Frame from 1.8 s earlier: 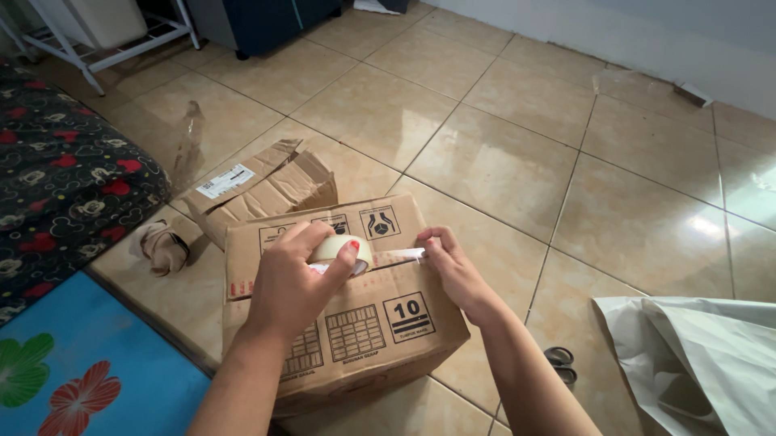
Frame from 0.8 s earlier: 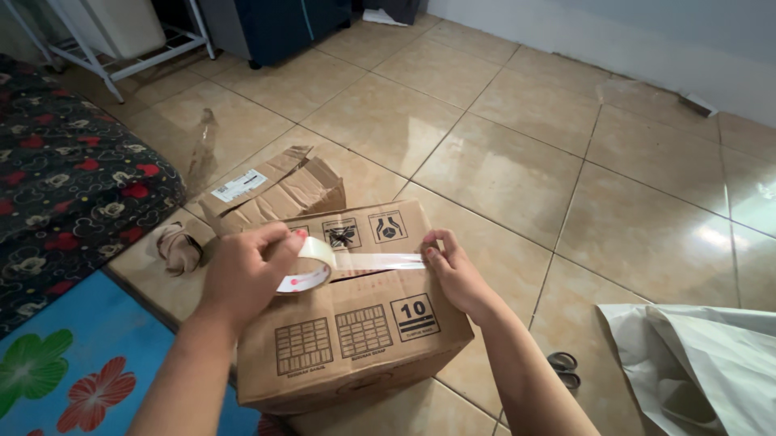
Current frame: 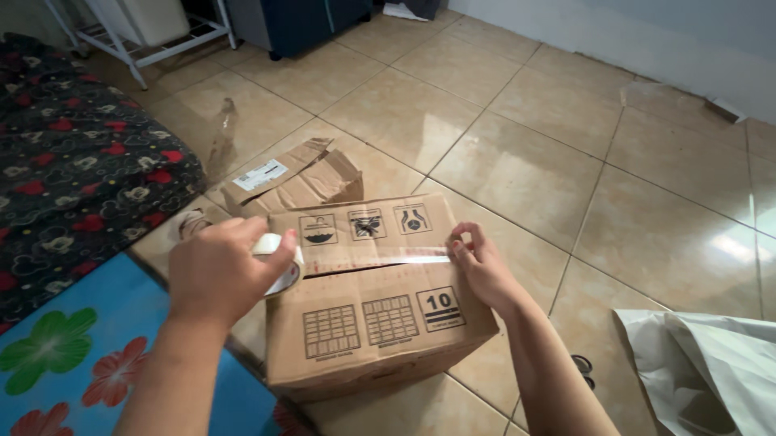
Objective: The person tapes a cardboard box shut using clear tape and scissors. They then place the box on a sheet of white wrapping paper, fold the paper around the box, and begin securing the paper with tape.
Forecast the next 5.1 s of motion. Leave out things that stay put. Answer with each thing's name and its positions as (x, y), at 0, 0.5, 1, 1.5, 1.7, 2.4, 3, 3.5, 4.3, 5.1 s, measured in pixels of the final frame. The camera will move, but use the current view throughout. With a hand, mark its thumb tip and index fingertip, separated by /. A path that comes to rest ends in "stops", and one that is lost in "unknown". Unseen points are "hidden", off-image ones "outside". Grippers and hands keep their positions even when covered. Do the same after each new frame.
large printed cardboard box: (378, 291) (377, 288) (406, 284) (413, 284) (411, 288) (412, 288) (403, 287) (400, 283) (416, 283) (403, 279)
roll of clear tape: (278, 264) (259, 261) (283, 253) (281, 256) (260, 266) (270, 294) (269, 297) (266, 297) (275, 292) (274, 289)
left hand: (291, 234)/(263, 246) (256, 232)/(238, 256) (290, 232)/(267, 245) (289, 236)/(267, 252) (280, 247)/(256, 257) (276, 260)/(258, 285) (278, 266)/(270, 281) (276, 267)/(266, 277) (285, 264)/(271, 276) (267, 261)/(269, 283)
right hand: (456, 242)/(452, 236) (451, 241)/(467, 216) (479, 244)/(491, 222) (491, 245)/(503, 223) (487, 247)/(498, 223) (486, 249)/(498, 227) (429, 255)/(446, 213) (310, 267)/(362, 210) (488, 240)/(517, 234) (423, 256)/(430, 228)

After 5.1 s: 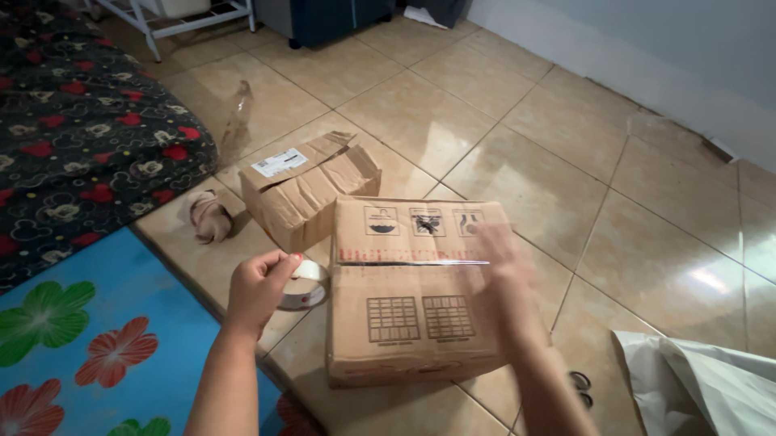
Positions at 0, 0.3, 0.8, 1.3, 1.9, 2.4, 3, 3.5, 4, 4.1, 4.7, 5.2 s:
large printed cardboard box: (427, 286) (430, 288) (468, 269) stops
roll of clear tape: (302, 285) (296, 291) (377, 303) (378, 304) (371, 308) (371, 317) (368, 324) (367, 327) (367, 330) (366, 330) (367, 332) (337, 274)
dark-handled scissors: (578, 388) (578, 388) (578, 388) (578, 388) (578, 388) (583, 402) (535, 413) (390, 363) (384, 345) (387, 340) (383, 323) (545, 327)
left hand: (298, 255)/(296, 278) (291, 270)/(289, 281) (374, 290)/(372, 303) (374, 293)/(372, 305) (367, 293)/(365, 304) (369, 299)/(368, 308) (367, 304)/(369, 310) (366, 305)/(369, 312) (367, 307)/(373, 312) (366, 308)/(372, 311) (367, 310)/(372, 312) (343, 286)/(354, 283)
right hand: (459, 265)/(467, 238) (318, 346)/(370, 253) (433, 328)/(427, 262) (424, 317)/(406, 276) (590, 345)/(582, 334) (578, 422)/(575, 392) (539, 389)/(528, 358) (421, 325)/(434, 342) (406, 315)/(419, 332) (406, 315)/(419, 330) (398, 316)/(413, 328) (554, 330)/(547, 305)

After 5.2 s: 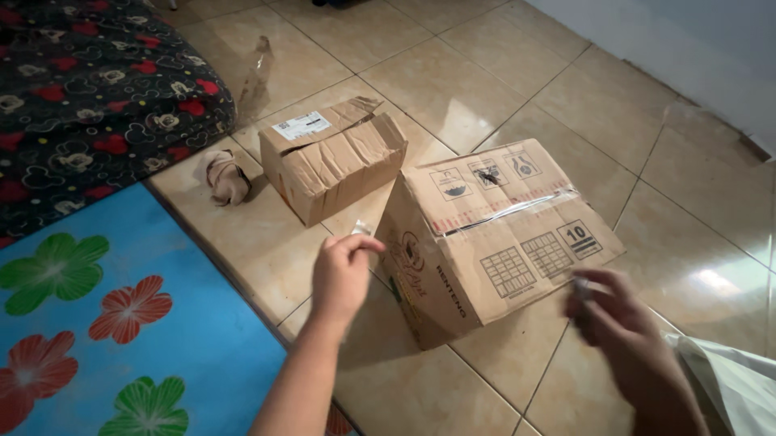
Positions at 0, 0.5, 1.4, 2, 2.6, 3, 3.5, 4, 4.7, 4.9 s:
large printed cardboard box: (495, 239) (495, 239) (496, 239) (499, 242) (499, 237) (487, 234) (492, 256) (480, 255) stops
roll of clear tape: (361, 233) (385, 248) (374, 250) (389, 250) (379, 233) (376, 232) (358, 215) (354, 214) (403, 204) (421, 200)
dark-handled scissors: (583, 297) (561, 366) (541, 370) stops
left hand: (367, 246)/(379, 243) (413, 237)/(420, 258) (419, 248)/(411, 254) (409, 254)/(405, 255) (437, 225)/(411, 225) (435, 226)/(406, 222) (412, 204)/(390, 208) (405, 203)/(389, 214) (382, 214)/(383, 224) (377, 232)/(374, 233)
right hand: (583, 304)/(576, 279) (561, 381)/(572, 369) (439, 280)/(441, 223) (437, 272)/(423, 236) (507, 235)/(491, 219) (568, 217)/(566, 194) (507, 241)/(514, 209) (573, 240)/(550, 245) (564, 249)/(542, 244) (551, 261)/(535, 256)

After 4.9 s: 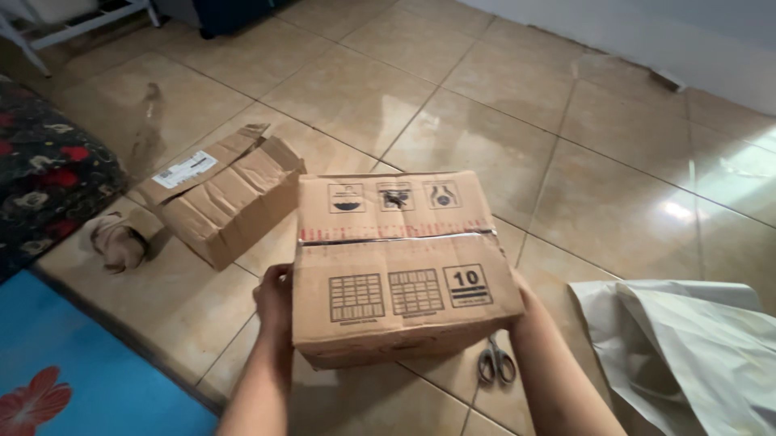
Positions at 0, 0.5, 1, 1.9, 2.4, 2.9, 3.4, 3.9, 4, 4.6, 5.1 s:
roll of clear tape: (290, 244) (325, 225) (581, 322) (537, 373) (569, 390) (570, 386) (571, 383) stops
white wrapping paper sheet: (681, 351) (681, 351) (681, 351) (681, 351) (719, 373) (672, 350) (606, 349) (765, 329) (739, 313) (674, 321) (762, 346)
left hand: (294, 270)/(293, 272) (322, 233)/(303, 205) (577, 329)/(563, 288) (526, 385)/(516, 347) (575, 417)/(556, 378) (681, 367)/(641, 334) (648, 315)/(636, 303) (688, 305)/(682, 294) (663, 330)/(664, 319) (649, 391)/(660, 377) (632, 295)/(658, 290)
right hand: (477, 255)/(463, 254) (531, 242)/(520, 231) (642, 332)/(624, 307) (566, 391)/(570, 369) (737, 419)/(745, 398) outside outside outside outside outside outside

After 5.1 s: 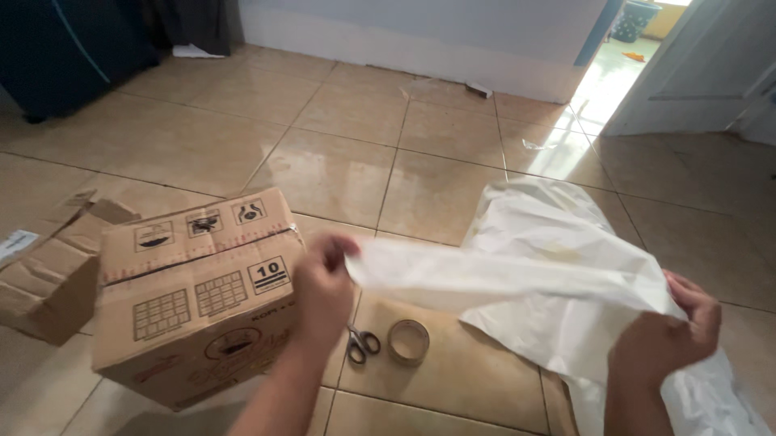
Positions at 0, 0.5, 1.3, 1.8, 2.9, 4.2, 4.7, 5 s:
white wrapping paper sheet: (546, 272) (310, 219) (233, 279) (234, 284) (221, 291) (229, 285) stops
left hand: (348, 256)/(358, 246) outside/(7, 293) (42, 389)/(39, 339) (43, 388)/(53, 358) (45, 350)/(57, 314) (160, 300)/(135, 268) (103, 347)/(73, 315) (80, 430)/(50, 391)
right hand: (674, 294)/(660, 294) (465, 236)/(474, 253) (389, 282)/(363, 258) (378, 344)/(349, 307) (231, 265)/(255, 207) (208, 271)/(234, 226) (284, 342)/(280, 255) (315, 330)/(273, 305)

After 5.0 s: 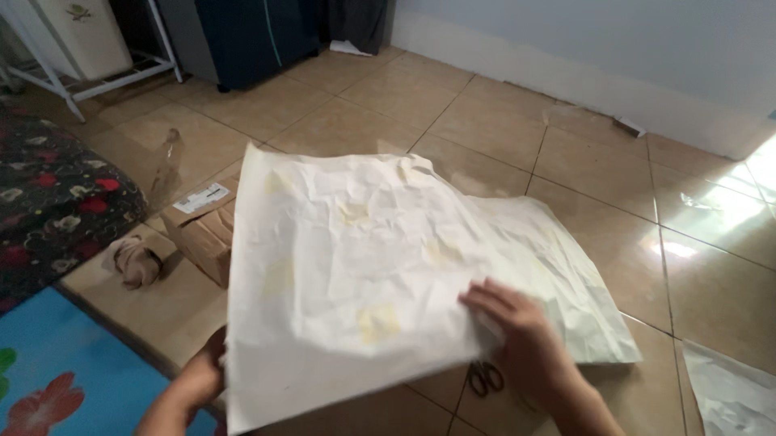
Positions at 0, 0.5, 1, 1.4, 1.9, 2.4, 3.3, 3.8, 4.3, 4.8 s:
large printed cardboard box: (377, 368) (377, 368) (390, 287) (523, 305) (640, 374) (672, 387) (708, 388) stops
white wrapping paper sheet: (406, 272) (453, 204) (541, 204) (541, 204) (541, 204) (541, 204) (541, 204) (516, 186) (504, 203) (471, 244)
left hand: (248, 353)/(230, 312) (255, 213)/(257, 209) (303, 258)/(322, 256) (428, 270)/(454, 276) (552, 339)/(549, 316) (514, 332)/(513, 309) (491, 297)/(492, 286) (471, 283)/(473, 272) (418, 281)/(392, 284) (384, 346)/(360, 320)
right hand: (487, 338)/(455, 302) (488, 245)/(515, 218) (484, 297)/(474, 291) (639, 349)/(633, 335) outside (595, 413)/(628, 353) (528, 301)/(528, 286) (521, 267)/(532, 250) (558, 276)/(556, 271) (565, 309)/(555, 293)

